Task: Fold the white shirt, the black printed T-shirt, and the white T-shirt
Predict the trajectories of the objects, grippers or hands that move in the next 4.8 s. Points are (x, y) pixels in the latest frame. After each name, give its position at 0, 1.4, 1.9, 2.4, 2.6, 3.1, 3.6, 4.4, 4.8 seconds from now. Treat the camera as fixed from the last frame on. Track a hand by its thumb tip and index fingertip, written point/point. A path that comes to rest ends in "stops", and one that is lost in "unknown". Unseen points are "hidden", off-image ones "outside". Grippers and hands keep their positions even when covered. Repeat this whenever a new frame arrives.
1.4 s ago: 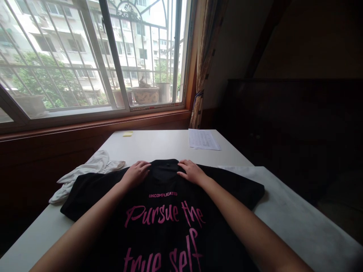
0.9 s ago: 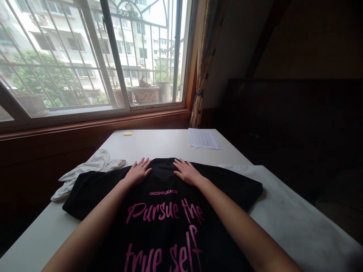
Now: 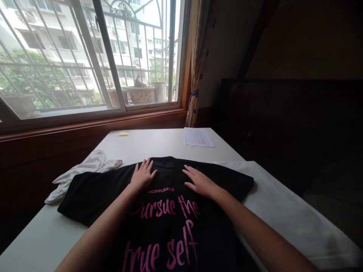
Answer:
right hand: (185, 183)/(182, 170) (252, 192)/(253, 185) (249, 180)/(254, 174) (242, 163)/(244, 162) (243, 166)/(242, 164) (185, 173)/(187, 164) unknown

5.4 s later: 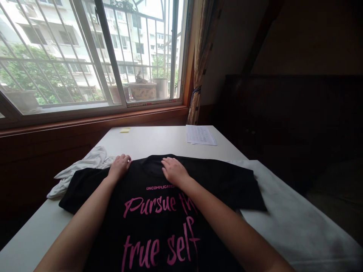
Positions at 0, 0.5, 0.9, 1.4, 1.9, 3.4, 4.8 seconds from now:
left hand: (131, 161)/(131, 162) (129, 161)/(127, 162) (130, 161)/(127, 162) (129, 160)/(127, 162) (129, 160)/(126, 162) (185, 185)/(190, 176) (231, 232)/(233, 213)
right hand: (163, 169)/(161, 161) (139, 172)/(141, 164) (146, 165)/(150, 162) (146, 162)/(148, 158) (144, 165)/(142, 165) (247, 182)/(253, 170) (246, 180)/(251, 171)

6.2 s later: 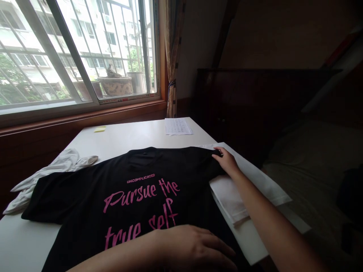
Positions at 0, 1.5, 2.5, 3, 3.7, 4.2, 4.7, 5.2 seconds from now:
black printed T-shirt: (143, 202) (142, 215) (144, 217) (143, 219) (144, 216) (144, 213) (147, 210) (146, 210)
left hand: outside/(238, 269) (131, 262)/(140, 234) outside/(42, 269) outside (101, 186)/(99, 175) (123, 170)/(122, 162) (124, 165)/(122, 158) (120, 167)/(118, 160)
right hand: (214, 155)/(214, 148) (184, 216)/(179, 192) unknown

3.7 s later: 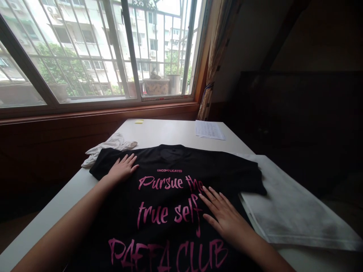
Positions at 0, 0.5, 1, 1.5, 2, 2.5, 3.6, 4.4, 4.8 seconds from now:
left hand: (138, 166)/(137, 157) (156, 158)/(154, 151) (157, 154)/(155, 148) (153, 155)/(151, 149) (149, 155)/(149, 148) (155, 158)/(154, 151) unknown
right hand: (204, 216)/(199, 195) (200, 187)/(198, 176) (191, 157)/(193, 151) (204, 156)/(203, 152) (204, 157)/(207, 152) (204, 157)/(207, 152) (247, 163)/(257, 156) (208, 148)/(207, 136) (214, 154)/(213, 155)

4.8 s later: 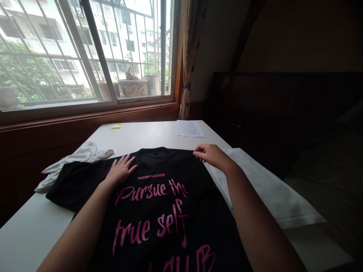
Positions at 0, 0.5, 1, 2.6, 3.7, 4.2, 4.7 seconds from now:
right hand: (194, 154)/(194, 155) (183, 177)/(186, 165) (180, 164)/(185, 155) unknown

